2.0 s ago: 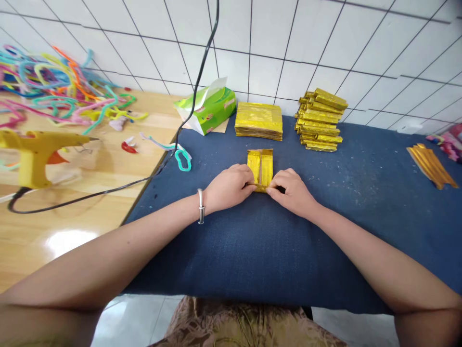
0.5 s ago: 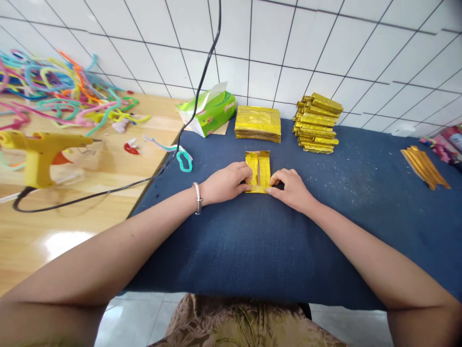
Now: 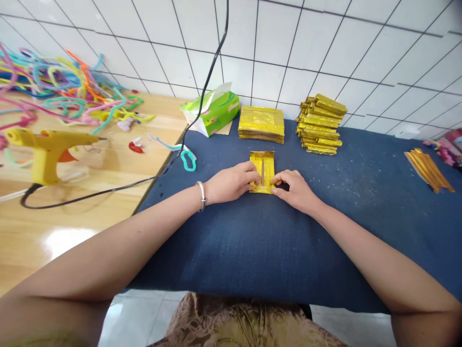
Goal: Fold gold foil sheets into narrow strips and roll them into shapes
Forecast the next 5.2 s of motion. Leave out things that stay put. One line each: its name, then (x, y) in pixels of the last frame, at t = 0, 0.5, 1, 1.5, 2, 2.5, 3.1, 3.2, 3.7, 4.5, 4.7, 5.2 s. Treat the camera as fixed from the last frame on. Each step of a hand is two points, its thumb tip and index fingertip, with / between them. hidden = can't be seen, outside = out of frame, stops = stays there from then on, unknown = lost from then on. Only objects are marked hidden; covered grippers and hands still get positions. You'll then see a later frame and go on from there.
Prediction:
gold foil sheet: (262, 173) (262, 172) (262, 172) (255, 170) (259, 181) (254, 179) (260, 173) (260, 173) (259, 173) (263, 169) stops
left hand: (252, 186)/(258, 186) (256, 197)/(257, 200) (254, 207)/(259, 204) (261, 210)/(266, 202) (248, 174)/(257, 172) (240, 169)/(244, 170) (247, 172)/(249, 166) (246, 174)/(249, 166) (244, 176)/(250, 162) (249, 175)/(253, 167) (248, 175)/(255, 167) (246, 175)/(254, 173)
right hand: (275, 189)/(273, 185) (278, 188)/(274, 186) (268, 209)/(258, 190) (267, 212)/(262, 188) (271, 199)/(263, 186) (273, 194)/(268, 187) (276, 187)/(271, 175) (277, 186)/(271, 174) (279, 186)/(272, 173) (281, 187)/(272, 171) (283, 184)/(272, 171) (281, 191)/(271, 174)

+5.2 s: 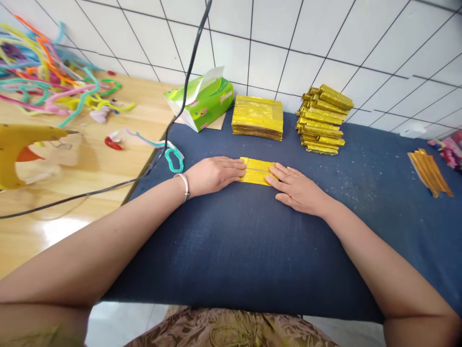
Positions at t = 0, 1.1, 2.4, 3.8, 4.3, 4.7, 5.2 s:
left hand: (238, 180)/(248, 177) (238, 184)/(248, 179) (239, 184)/(241, 184) (243, 178)/(242, 183) (244, 179)/(240, 181) (243, 180)/(242, 178) (238, 181)/(244, 182)
right hand: (277, 196)/(266, 178) (283, 192)/(269, 179) (282, 189)/(276, 189) (282, 184)/(281, 189) (281, 184)/(282, 188) (281, 185)/(282, 185) (283, 186)/(276, 185)

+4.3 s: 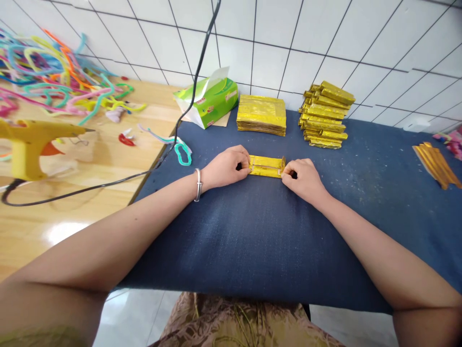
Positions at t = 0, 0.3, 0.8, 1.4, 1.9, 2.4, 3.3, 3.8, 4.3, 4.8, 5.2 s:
right hand: (286, 175)/(287, 179) (286, 175)/(287, 176) (288, 177)/(281, 176) (286, 179)/(281, 176) (286, 178)/(282, 176) (288, 177)/(282, 175) (289, 178)/(283, 177) (292, 175)/(287, 175) (291, 172)/(286, 173) (287, 173)/(287, 171) (290, 172)/(286, 169)

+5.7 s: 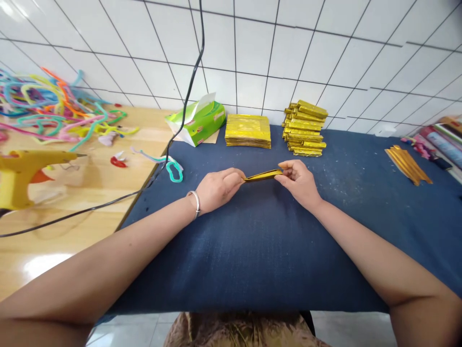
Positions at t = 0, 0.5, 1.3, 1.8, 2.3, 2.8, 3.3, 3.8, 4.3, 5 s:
gold foil sheet: (263, 175) (263, 177) (262, 179) (259, 178) (258, 179) (255, 177) (256, 178) (256, 179) (254, 182) (258, 183)
left hand: (241, 184)/(242, 183) (242, 183)/(241, 184) (241, 181)/(241, 183) (238, 176)/(238, 179) (240, 177)/(240, 175) (242, 178)/(241, 172) (241, 179)/(239, 177) (238, 177)/(243, 175) (236, 185)/(239, 185) (248, 195)/(253, 187)
right hand: (278, 177)/(280, 168) (276, 179)/(275, 176) (277, 180)/(279, 170) (274, 183)/(270, 175) (276, 180)/(272, 180) (276, 181)/(272, 180) (276, 180)/(272, 178) (275, 183)/(270, 181) (274, 188)/(266, 187) (278, 192)/(265, 187)

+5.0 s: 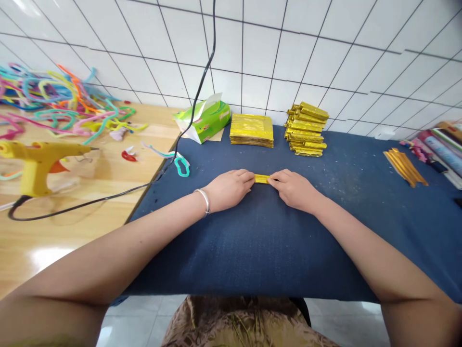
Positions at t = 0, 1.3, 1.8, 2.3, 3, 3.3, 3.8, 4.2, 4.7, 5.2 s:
left hand: (252, 190)/(256, 182) (254, 199)/(257, 175) (256, 199)/(259, 175) (255, 199)/(258, 176) (253, 195)/(259, 176) (253, 195)/(259, 176) (240, 188)/(253, 179) (239, 185)/(246, 182) (239, 184)/(245, 180) (242, 183)/(246, 180)
right hand: (280, 188)/(267, 183) (256, 203)/(253, 177) (255, 205)/(256, 172) (260, 204)/(259, 172) (260, 202)/(260, 170) (259, 201)/(259, 170) (270, 194)/(264, 171) (282, 184)/(269, 172) (282, 183)/(269, 180) (279, 185)/(268, 181)

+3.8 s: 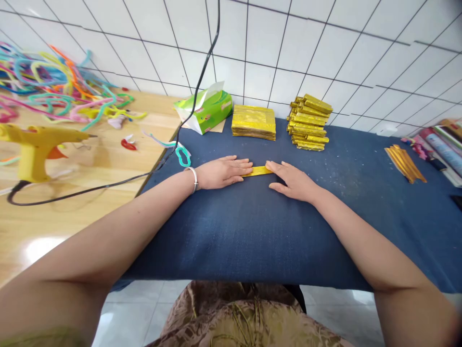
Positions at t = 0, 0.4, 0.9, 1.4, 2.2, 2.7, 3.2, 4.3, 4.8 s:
gold foil sheet: (259, 171) (259, 170) (259, 171) (260, 172) (263, 175) (263, 179) (262, 175) stops
left hand: (241, 179)/(255, 171) (240, 177)/(247, 174) (241, 176)/(246, 172) (244, 175)/(248, 173) (250, 175)/(252, 172) (260, 183)/(262, 179) (257, 177)/(258, 175) (253, 173)/(251, 172) (252, 174)/(248, 173)
right hand: (272, 186)/(265, 164) (283, 177)/(271, 165) (283, 176)/(270, 172) (281, 178)/(269, 174) (275, 181)/(269, 175) (266, 183)/(267, 182) (268, 180)/(265, 178) (274, 177)/(269, 176) (273, 178)/(269, 178)

